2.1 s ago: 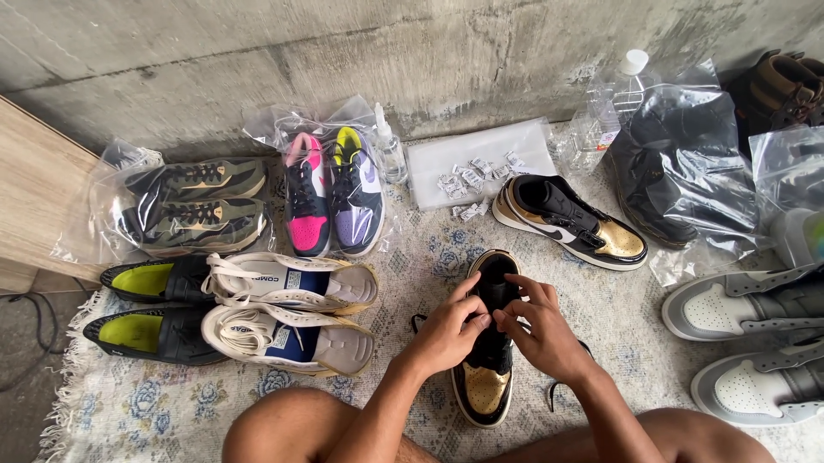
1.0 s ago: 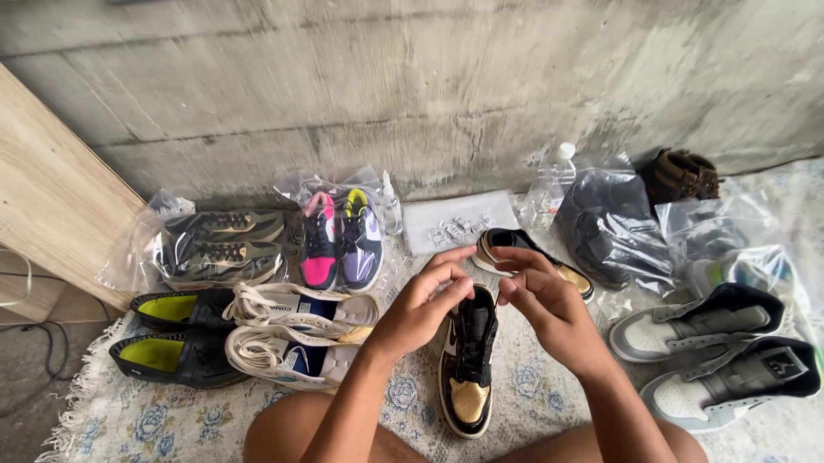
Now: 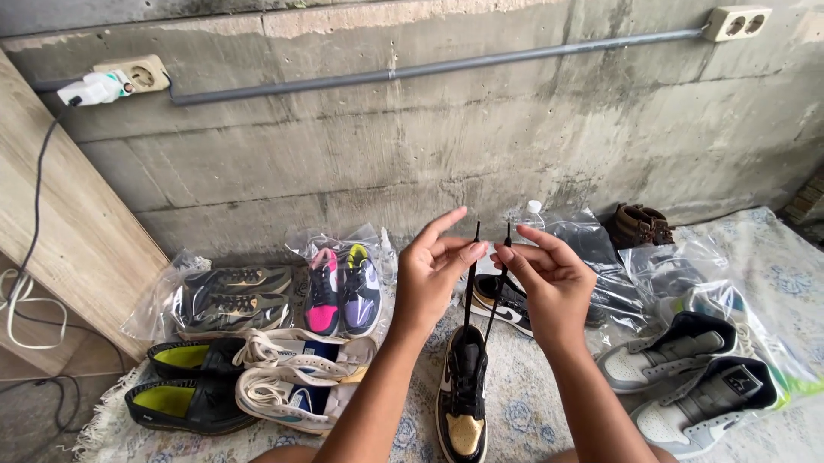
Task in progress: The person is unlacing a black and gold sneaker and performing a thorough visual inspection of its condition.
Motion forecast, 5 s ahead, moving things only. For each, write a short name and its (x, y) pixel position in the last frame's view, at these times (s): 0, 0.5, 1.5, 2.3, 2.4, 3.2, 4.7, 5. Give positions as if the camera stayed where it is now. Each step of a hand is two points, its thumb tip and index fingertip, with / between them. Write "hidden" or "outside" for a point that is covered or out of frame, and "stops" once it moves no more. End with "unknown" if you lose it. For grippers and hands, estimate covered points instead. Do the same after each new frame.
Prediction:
left hand: (481, 245)/(468, 213) (497, 241)/(488, 221) (497, 244)/(489, 223) (489, 226)/(481, 207) (488, 226)/(482, 207) (480, 203)/(474, 185) (458, 346)/(456, 335) (458, 342)/(455, 330)
right hand: (503, 254)/(520, 228) (493, 254)/(511, 224) (467, 289)/(460, 301) (466, 317)/(461, 324) (464, 333)/(460, 335) (454, 380)/(451, 383) (439, 438)/(435, 447) (440, 439)/(434, 449)

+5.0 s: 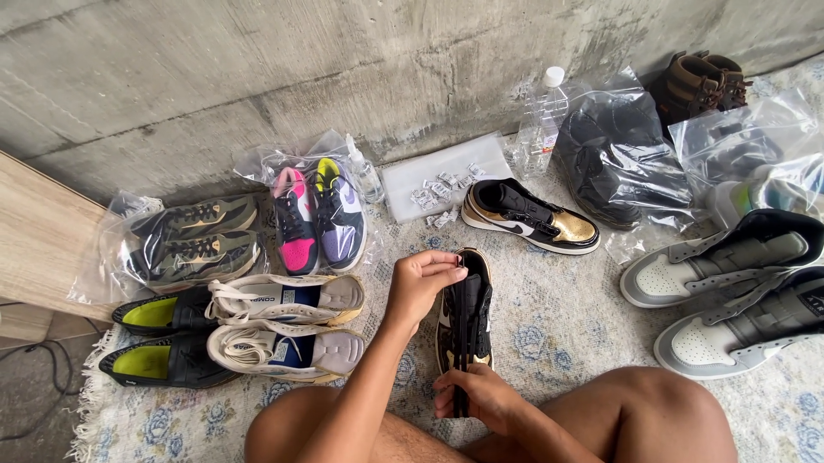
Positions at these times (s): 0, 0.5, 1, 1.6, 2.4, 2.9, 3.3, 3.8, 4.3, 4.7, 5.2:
black and gold sneaker: (465, 324) (465, 324) (465, 324) (466, 328) (481, 323) (473, 303) (475, 300) (478, 299) stops
left hand: (461, 277)/(457, 260) (408, 325)/(409, 315) (429, 329)/(423, 307) (441, 282)/(443, 303) (455, 273)/(441, 308) (492, 292)/(454, 261) (468, 311)/(444, 255) (471, 316)/(448, 256) (474, 315)/(450, 255) (474, 316)/(450, 257) (479, 302)/(453, 265)
right hand: (445, 380)/(439, 390) (448, 434)/(455, 432) (483, 366)/(484, 370) (481, 299)/(494, 300) (521, 287)/(508, 286) (503, 285)/(495, 263) (507, 290)/(498, 264) (506, 292)/(500, 265) (503, 293)/(505, 263) (504, 291)/(505, 260) (518, 276)/(501, 261)

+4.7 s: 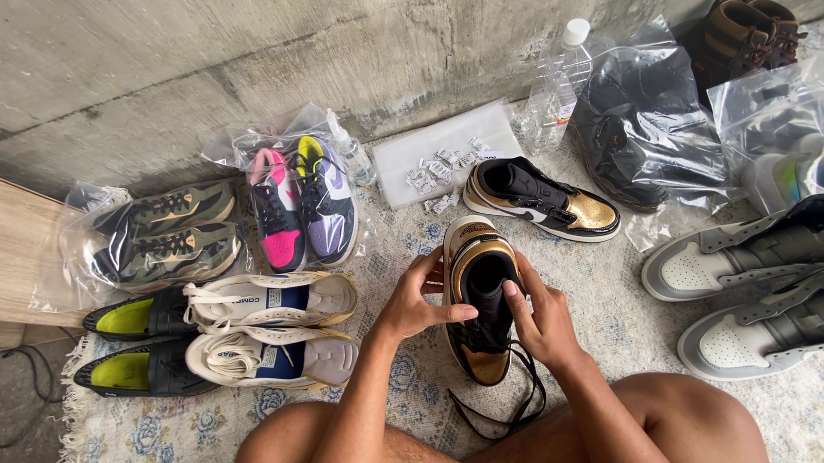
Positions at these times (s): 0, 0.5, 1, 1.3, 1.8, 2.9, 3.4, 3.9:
black and gold sneaker: (480, 300) (482, 304) (483, 302) (476, 302) (470, 304) (472, 311) stops
left hand: (475, 317)/(447, 244) (480, 300)/(451, 254) (478, 286)/(438, 234) (470, 276)/(441, 236) (470, 282)/(433, 227) (477, 287)/(465, 281) (465, 291)/(457, 282) (472, 282)/(463, 282)
right hand: (509, 286)/(510, 249) (526, 267)/(506, 248) (525, 266)/(519, 231) (498, 289)/(501, 246) (476, 307)/(475, 280) (493, 293)/(486, 282) (490, 279)/(486, 271) (493, 280)/(481, 268)

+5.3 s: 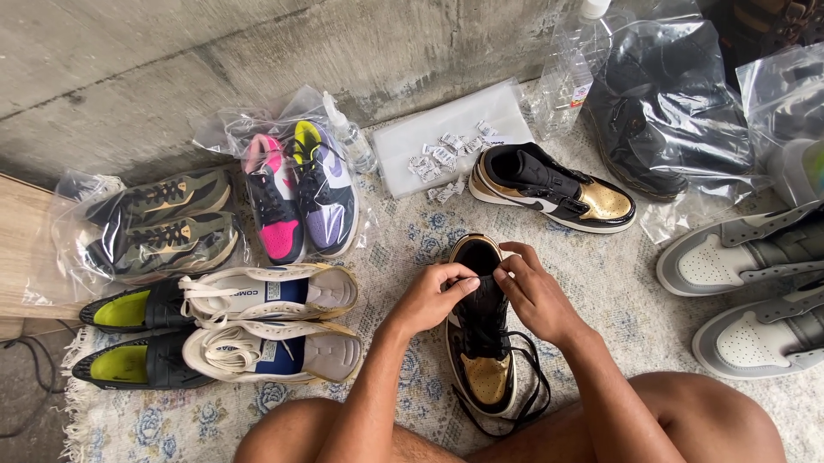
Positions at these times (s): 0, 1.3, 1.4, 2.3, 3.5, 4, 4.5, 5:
left hand: (473, 280)/(475, 285) (474, 283)/(469, 296) (475, 284)/(469, 296) (473, 285)/(468, 301) (472, 308)/(471, 295) (477, 320)/(471, 306) (474, 321)/(469, 305) (474, 296)/(464, 306)
right hand: (500, 273)/(501, 281) (489, 289)/(488, 291) (489, 289)/(489, 291) (492, 292)/(493, 295) (493, 324)/(494, 301) (497, 330)/(492, 303) (494, 322)/(494, 310) (493, 295)/(494, 306)

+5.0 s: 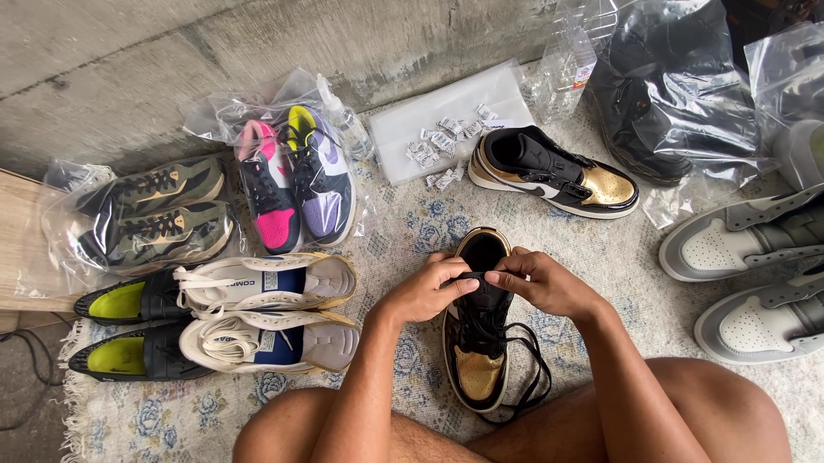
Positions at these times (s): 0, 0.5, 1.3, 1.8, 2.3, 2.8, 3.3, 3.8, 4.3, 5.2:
black and gold sneaker: (478, 320) (477, 321) (478, 319) (479, 320) (470, 320) (443, 325) (463, 311) (478, 308) (479, 304) (434, 264)
left hand: (473, 284)/(464, 295) (482, 304)/(465, 297) (479, 310)/(467, 296) (459, 248)/(454, 225) (465, 224)/(460, 232) (426, 241)/(432, 241) (420, 233)/(422, 229) (466, 239)/(455, 215) (497, 260)/(463, 219) (410, 227)/(397, 217)
right hand: (492, 283)/(494, 294) (491, 314)/(494, 295) (494, 313)/(493, 289) (514, 243)/(517, 234) (507, 244)/(484, 220) (434, 348)/(439, 274) (457, 292)/(468, 248) (501, 248)/(487, 240) (526, 247)/(499, 256) (460, 298)/(440, 270)

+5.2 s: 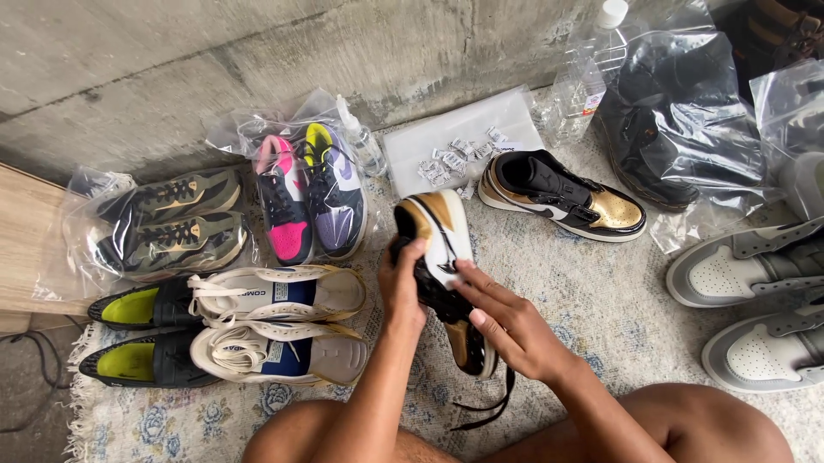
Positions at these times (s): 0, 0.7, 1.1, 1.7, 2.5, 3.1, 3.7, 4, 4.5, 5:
black and gold sneaker: (448, 279) (419, 255) (471, 289) (486, 326) (481, 320) (445, 266) (484, 272) (495, 280) (479, 337) (483, 342)
left hand: (425, 242)/(412, 231) (386, 232)/(373, 217) (455, 246)/(450, 217) (494, 283)/(489, 245) (494, 272)/(466, 219) (442, 235)/(393, 223) (483, 268)/(439, 210) (477, 258)/(453, 204) (412, 244)/(420, 277) (458, 323)/(443, 258)
right hand: (474, 315)/(453, 285) (467, 312)/(483, 271) (474, 311)/(508, 242) (516, 271)/(521, 234) (495, 284)/(492, 242) (478, 333)/(458, 267) (480, 324)/(497, 244) (508, 325)/(508, 267) (523, 376)/(491, 303) (520, 371)/(493, 308)

